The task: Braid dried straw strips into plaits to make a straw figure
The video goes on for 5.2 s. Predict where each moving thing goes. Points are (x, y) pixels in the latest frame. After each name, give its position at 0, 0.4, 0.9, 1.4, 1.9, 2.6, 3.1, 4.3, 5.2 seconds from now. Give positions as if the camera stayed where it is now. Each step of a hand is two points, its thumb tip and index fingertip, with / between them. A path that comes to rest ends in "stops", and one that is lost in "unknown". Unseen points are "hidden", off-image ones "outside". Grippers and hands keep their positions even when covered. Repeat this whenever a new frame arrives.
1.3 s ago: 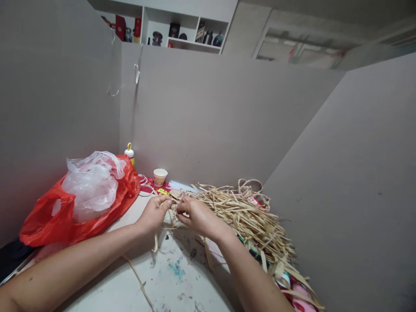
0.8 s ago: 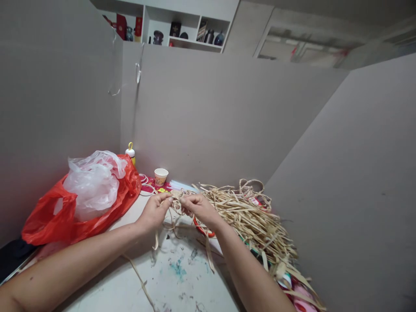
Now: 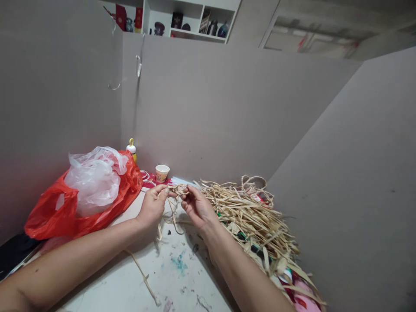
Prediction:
braided straw figure: (180, 192) (181, 191) (178, 192) (176, 193) (173, 197) (165, 210) (166, 205) (170, 201) (185, 197)
right hand: (188, 184)/(187, 190) (186, 185)/(187, 192) (185, 185)/(185, 195) (181, 187)/(181, 199) (178, 195)/(177, 205) (168, 210)/(171, 220) (172, 207)/(168, 204) (172, 206)/(175, 206) (192, 195)/(194, 196)

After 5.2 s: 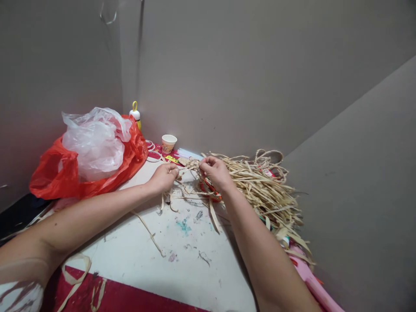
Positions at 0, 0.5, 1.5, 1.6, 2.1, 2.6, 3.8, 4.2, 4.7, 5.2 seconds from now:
braided straw figure: (192, 166) (190, 166) (193, 168) (192, 166) (194, 175) (188, 172) (191, 172) (187, 176) stops
left hand: (180, 172)/(179, 178) (177, 169)/(177, 176) (183, 180)/(183, 185) (184, 180)/(184, 185) (189, 188)/(189, 193) (184, 183)/(184, 188) (186, 181)/(189, 183) (187, 183)/(187, 183) (186, 185)/(188, 185) (188, 187)/(191, 187)
right hand: (200, 165)/(202, 166) (196, 163)/(198, 164) (199, 165)/(201, 165) (196, 160)/(197, 160) (196, 171)/(196, 171) (189, 166)/(188, 168) (193, 163)/(193, 169) (182, 183)/(190, 182) (187, 186)/(189, 186) (186, 187)/(190, 187)

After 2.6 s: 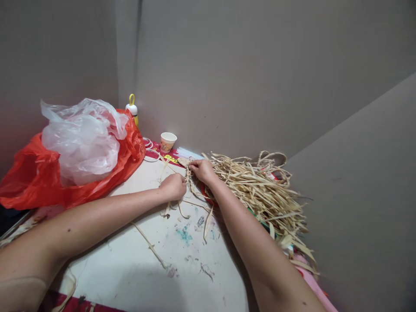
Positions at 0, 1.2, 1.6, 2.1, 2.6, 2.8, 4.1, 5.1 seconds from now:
braided straw figure: (188, 174) (193, 176) (188, 180) (189, 183) stops
left hand: (184, 186)/(184, 192) (187, 184)/(190, 187) (188, 187)/(189, 187) (187, 190)/(190, 190) (189, 192)/(193, 192) (187, 191)/(192, 191) (188, 187)/(189, 189) (190, 187)/(189, 189)
right hand: (190, 167)/(188, 169) (195, 166)/(195, 172) (183, 187)/(191, 186) (188, 191)/(190, 191) (187, 192)/(191, 192) (189, 189)/(194, 193) (192, 189)/(194, 195) (183, 194)/(182, 204)

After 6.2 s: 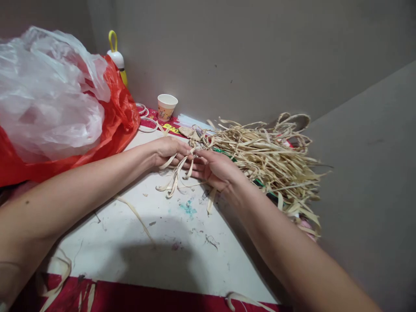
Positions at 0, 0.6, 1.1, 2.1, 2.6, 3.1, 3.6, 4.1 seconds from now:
left hand: (190, 157)/(197, 155) (188, 160)/(195, 160) (181, 163)/(190, 163) (186, 161)/(186, 166) unknown
right hand: (194, 152)/(193, 154) (188, 151)/(190, 164) (186, 160)/(193, 164) (187, 159)/(197, 161) (185, 162)/(194, 164) (185, 161)/(193, 165) (188, 162)/(192, 168) (192, 163)/(192, 169)

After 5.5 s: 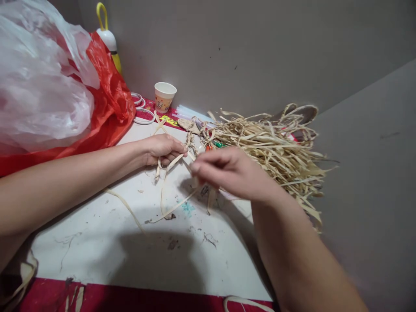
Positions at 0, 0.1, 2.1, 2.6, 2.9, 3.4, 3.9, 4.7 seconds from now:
left hand: (189, 155)/(181, 153) (188, 155)/(181, 154) (185, 167)/(185, 174) unknown
right hand: (194, 168)/(202, 182) (215, 138)/(214, 152) (185, 158)/(195, 159) (184, 157)/(191, 160) (185, 157)/(195, 159) (186, 157)/(190, 160) (186, 160)/(186, 166) unknown

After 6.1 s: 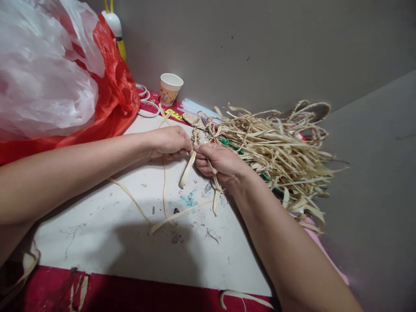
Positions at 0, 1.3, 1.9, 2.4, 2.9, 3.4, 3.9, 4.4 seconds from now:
long curved straw strip: (131, 198) (131, 198) (131, 198) (142, 206) (155, 217) (172, 230) (217, 211) hidden
thin tapered straw strip: (179, 215) (179, 215) (179, 215) (179, 215) (184, 193) (197, 201) hidden hidden

